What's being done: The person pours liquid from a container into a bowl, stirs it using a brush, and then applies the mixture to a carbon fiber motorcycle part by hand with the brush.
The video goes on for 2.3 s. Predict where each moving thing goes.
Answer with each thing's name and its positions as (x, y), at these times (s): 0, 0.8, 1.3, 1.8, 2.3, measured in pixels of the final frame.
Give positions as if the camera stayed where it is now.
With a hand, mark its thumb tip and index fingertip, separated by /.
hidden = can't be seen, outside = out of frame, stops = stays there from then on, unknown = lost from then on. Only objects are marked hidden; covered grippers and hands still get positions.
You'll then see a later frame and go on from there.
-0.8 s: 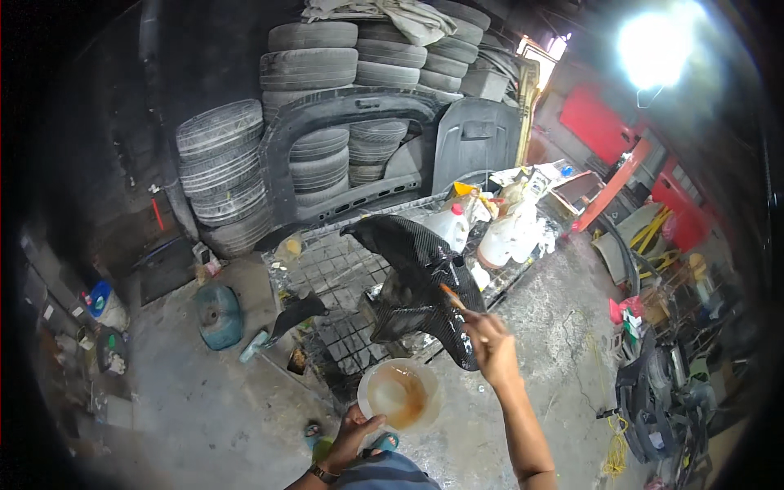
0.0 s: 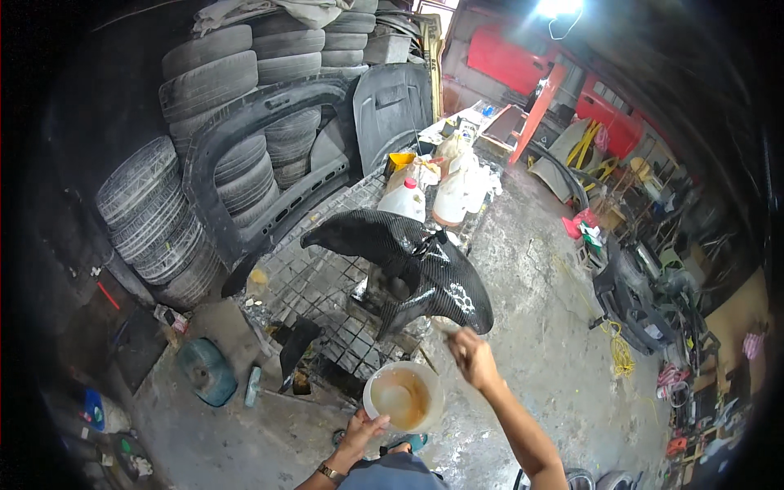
translucent plastic mixing bowl: (403, 397) (374, 402) (372, 401) (371, 395) (394, 386)
wooden paintbrush with orange bristles: (451, 330) (440, 329) (473, 331) (478, 316) (454, 380)
left hand: (387, 418)/(383, 410) (351, 423)/(349, 414) (348, 417)/(349, 415) (353, 415)/(351, 408) (378, 408)/(368, 400)
right hand: (454, 346)/(449, 334) (437, 351)/(441, 340) (461, 344)/(471, 332) (497, 320)/(489, 319) (471, 381)/(467, 372)

